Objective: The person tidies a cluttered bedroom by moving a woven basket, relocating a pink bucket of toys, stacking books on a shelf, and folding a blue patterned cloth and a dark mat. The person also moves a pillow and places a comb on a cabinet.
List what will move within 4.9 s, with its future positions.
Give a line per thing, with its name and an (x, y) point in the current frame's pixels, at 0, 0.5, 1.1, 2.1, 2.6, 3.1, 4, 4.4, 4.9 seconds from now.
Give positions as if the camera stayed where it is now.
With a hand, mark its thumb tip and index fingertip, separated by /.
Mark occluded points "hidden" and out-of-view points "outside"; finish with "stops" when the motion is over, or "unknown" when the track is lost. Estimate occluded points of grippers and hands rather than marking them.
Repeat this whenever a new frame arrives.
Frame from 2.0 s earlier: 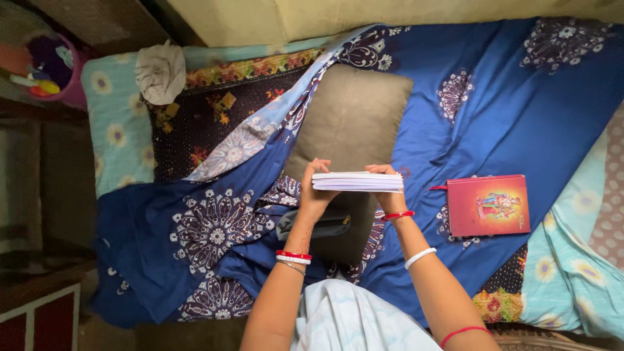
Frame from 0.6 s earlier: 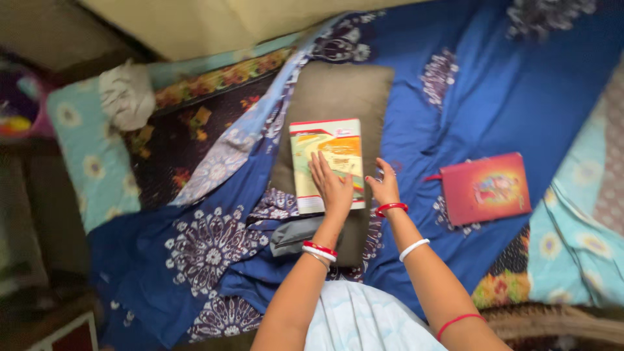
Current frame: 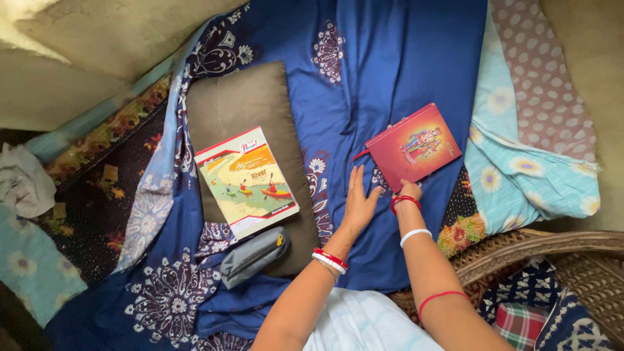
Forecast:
stack of notebooks with illustrated cover: (247, 182) (247, 182) (247, 182) hidden hidden hidden outside outside outside
red hardcover diary: (413, 148) (415, 144) (299, 178) (239, 191) (237, 215) outside outside outside outside
left hand: (379, 188)/(361, 166) (373, 180)/(360, 162) (276, 187)/(264, 175) (244, 202)/(231, 199) (247, 220)/(230, 216) outside/(189, 339) outside outside outside
right hand: (402, 174)/(406, 174) (399, 167)/(402, 165) (338, 198)/(336, 185) (283, 186)/(285, 184) (294, 199)/(289, 194) (303, 319)/(295, 300) outside outside outside

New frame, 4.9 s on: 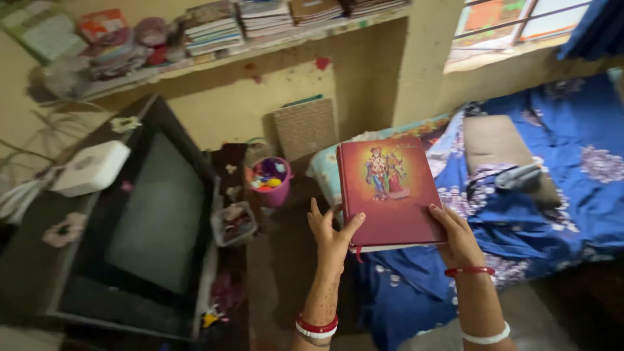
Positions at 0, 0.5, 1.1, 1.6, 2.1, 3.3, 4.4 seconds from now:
stack of notebooks with illustrated cover: (392, 247) (295, 207) (275, 100) (222, 28) (201, 24) stops
red hardcover diary: (390, 191) (285, 159) (259, 59) outside outside stops
left hand: (363, 218)/(347, 207) (261, 183)/(253, 178) (242, 82)/(230, 81) (186, 11)/(189, 15) (172, 8)/(173, 9) outside (351, 78)/(359, 62)
right hand: (435, 209)/(425, 203) (332, 166)/(325, 166) (297, 67)/(292, 72) outside/(233, 4) (215, 0)/(216, 4) (231, 5)/outside (417, 119)/(441, 112)

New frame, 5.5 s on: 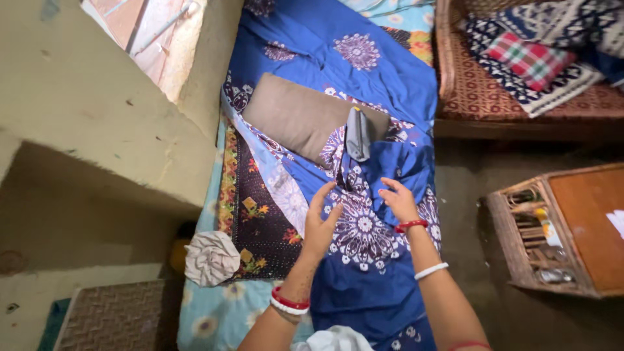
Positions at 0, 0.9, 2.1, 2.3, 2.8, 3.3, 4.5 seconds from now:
grey pencil pouch: (358, 134) (365, 144) outside outside outside outside hidden
left hand: (341, 206)/(333, 184) (348, 191)/(340, 177) outside outside outside outside outside
right hand: (380, 192)/(382, 181) (376, 158)/(369, 152) outside outside outside outside outside/(450, 340)

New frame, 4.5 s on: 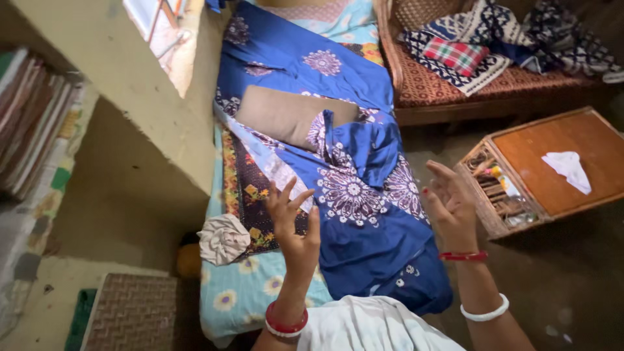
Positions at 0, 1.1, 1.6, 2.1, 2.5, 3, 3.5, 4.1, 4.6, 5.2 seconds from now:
crumpled off-white cloth: (223, 239) (222, 231) (254, 215) (374, 237) (505, 240) outside (611, 226) (620, 133) outside outside
left hand: (315, 208)/(313, 194) (266, 239)/(259, 236) (281, 239)/(280, 232) (344, 228)/(348, 214) (448, 240)/(453, 227) (571, 248)/(576, 238) (602, 207)/(607, 199) (614, 132)/(616, 124) (607, 101)/(600, 93) (491, 128)/(481, 122)
right hand: (426, 191)/(431, 166) (280, 234)/(273, 227) (300, 237)/(296, 207) (385, 238)/(382, 222) (497, 242)/(514, 226) (606, 272)/(607, 267) (615, 229)/(612, 225) outside (620, 100)/(613, 95) (524, 76)/(515, 73)

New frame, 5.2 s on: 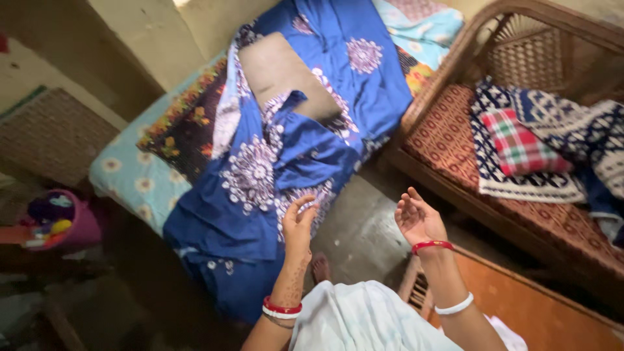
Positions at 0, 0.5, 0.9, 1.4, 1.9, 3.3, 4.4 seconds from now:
grey-brown pillow: (285, 80) (285, 80) (285, 80) (285, 80) (283, 88) (386, 23) (484, 152)
left hand: (313, 211)/(312, 199) (266, 144)/(267, 134) (260, 113)/(258, 107) (275, 81)/(273, 78) (260, 87)/(250, 92) (328, 31)/(327, 28) (466, 115)/(454, 118)
right hand: (413, 200)/(412, 190) (356, 138)/(353, 130) (335, 88)/(332, 85) (323, 61)/(320, 61) (302, 74)/(306, 77) (390, 59)/(407, 45) (518, 147)/(531, 149)

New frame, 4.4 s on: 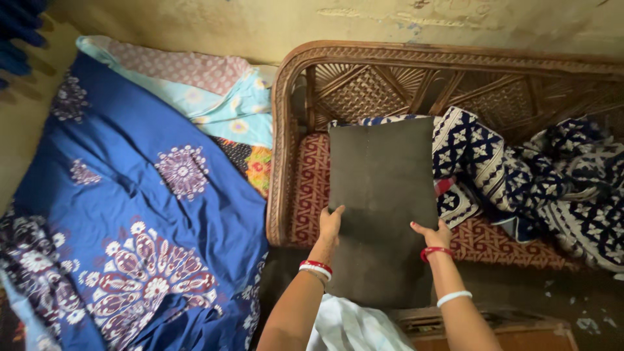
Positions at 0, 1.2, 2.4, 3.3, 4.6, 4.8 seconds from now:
grey-brown pillow: (381, 210) (388, 180) stops
blue patterned pillowcase: (185, 327) (185, 327) (189, 337) (408, 170) (383, 162) (383, 162)
left hand: (343, 206)/(332, 203) (207, 313)/(200, 303) outside (358, 227)/(354, 203) outside outside
right hand: (412, 223)/(425, 213) (249, 259)/(244, 249) (195, 328)/(193, 333) (410, 182)/(428, 167) (213, 277)/(207, 260) (202, 272)/(195, 257)

